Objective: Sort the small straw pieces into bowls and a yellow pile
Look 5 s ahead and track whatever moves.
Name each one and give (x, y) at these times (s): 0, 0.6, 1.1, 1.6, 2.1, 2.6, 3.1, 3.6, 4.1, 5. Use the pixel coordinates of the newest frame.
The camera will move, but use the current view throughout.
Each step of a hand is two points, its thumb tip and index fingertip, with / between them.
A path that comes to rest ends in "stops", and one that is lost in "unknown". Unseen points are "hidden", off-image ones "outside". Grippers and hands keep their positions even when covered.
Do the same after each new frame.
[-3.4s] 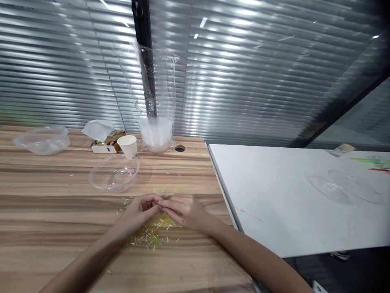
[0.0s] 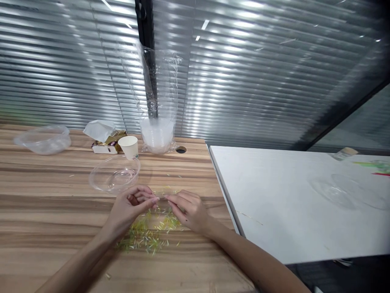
left hand: (159, 200)/(153, 196) (160, 198)/(156, 195) (161, 200)/(157, 198) (158, 197)/(153, 197) (156, 199)/(154, 200) (134, 184)/(132, 182) (100, 166)/(103, 163) (117, 173)/(121, 169) (120, 172)/(125, 170) (116, 172)/(118, 169)

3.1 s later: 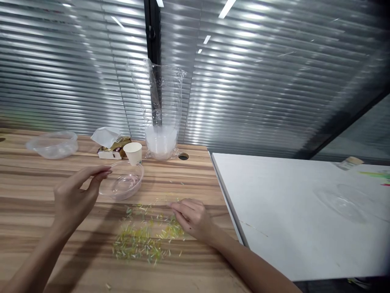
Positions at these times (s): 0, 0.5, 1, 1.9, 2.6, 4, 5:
left hand: (107, 171)/(110, 168) (122, 178)/(126, 175) (125, 178)/(131, 175) (122, 178)/(123, 174) (126, 184)/(129, 170) (123, 177)/(124, 180) (123, 181)/(126, 184)
right hand: (177, 210)/(168, 210) (176, 212)/(168, 211) (177, 208)/(169, 208) (178, 206)/(170, 206) (178, 215)/(167, 214) (180, 209)/(172, 208) (183, 204)/(174, 204)

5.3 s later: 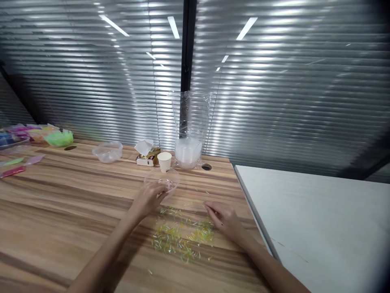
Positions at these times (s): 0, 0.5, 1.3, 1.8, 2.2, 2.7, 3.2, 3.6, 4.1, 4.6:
clear plastic bowl with pink straw pieces: (162, 184) (192, 190) (194, 189) (209, 175) (206, 178) (204, 180) (190, 192) (204, 181) (211, 178) (210, 177)
pile of yellow and green straw pieces: (181, 235) (181, 235) (181, 235) (181, 235) (181, 235) (181, 235) (181, 235) (181, 235) (186, 228) (184, 227)
left hand: (167, 191)/(167, 194) (184, 213)/(191, 216) (175, 197)/(174, 191) (186, 210)/(185, 213) (174, 219)/(176, 223) (173, 219)/(176, 226) (181, 196)/(183, 198) (179, 199)/(180, 188) (205, 255)/(214, 222) (207, 255)/(221, 229)
right hand: (210, 207)/(202, 204) (207, 212)/(202, 205) (209, 209)/(204, 205) (214, 197)/(211, 193) (213, 199)/(209, 195) (211, 201)/(207, 197) (203, 216)/(199, 212) (212, 203)/(207, 200) (215, 196)/(212, 193) (215, 194)/(211, 191)

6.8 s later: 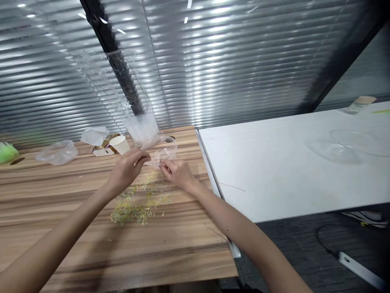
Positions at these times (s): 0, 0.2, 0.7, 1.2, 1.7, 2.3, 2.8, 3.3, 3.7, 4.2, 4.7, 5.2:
clear plastic bowl with pink straw pieces: (159, 151) (159, 152) (161, 153) (165, 153) stops
left hand: (150, 157)/(150, 160) (154, 155)/(154, 150) (155, 223)/(163, 201) (167, 253)/(175, 217) (135, 257)/(143, 222) (129, 245)/(135, 215) (158, 232)/(159, 201) (168, 205)/(168, 182) (167, 209)/(168, 186) (169, 190)/(167, 171) (174, 196)/(174, 176) (169, 202)/(170, 181)
right hand: (161, 166)/(160, 163) (162, 166)/(160, 164) (163, 166)/(162, 164) (167, 164)/(165, 161) stops

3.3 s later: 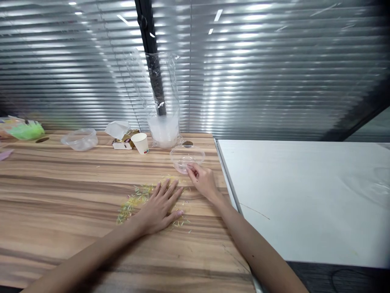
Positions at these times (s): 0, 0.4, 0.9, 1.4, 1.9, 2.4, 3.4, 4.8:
clear plastic bowl with pink straw pieces: (187, 159) (187, 158) (187, 160) (187, 159) (186, 159) (185, 159) (182, 160) (177, 160)
left hand: (181, 212)/(183, 188) (180, 217)/(184, 192) (184, 196)/(182, 176) (189, 204)/(191, 182) (183, 210)/(185, 187) (185, 213)/(189, 191) (185, 212)/(188, 187) unknown

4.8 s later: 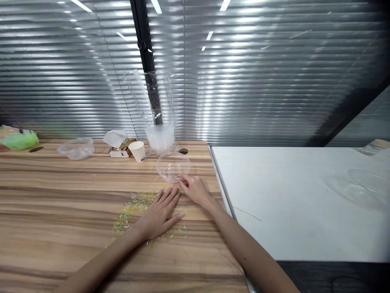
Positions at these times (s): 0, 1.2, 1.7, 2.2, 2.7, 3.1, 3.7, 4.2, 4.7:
clear plastic bowl with pink straw pieces: (173, 167) (173, 168) (171, 167) (161, 173) (159, 174) (159, 175) (150, 174) (148, 164) (136, 160)
right hand: (180, 181)/(176, 178) (180, 182)/(175, 178) (179, 183)/(174, 180) (173, 192)/(168, 190) (174, 192)/(168, 190) (174, 193)/(169, 191) (175, 192)/(168, 184) (176, 190)/(170, 185) (176, 191)/(170, 188)

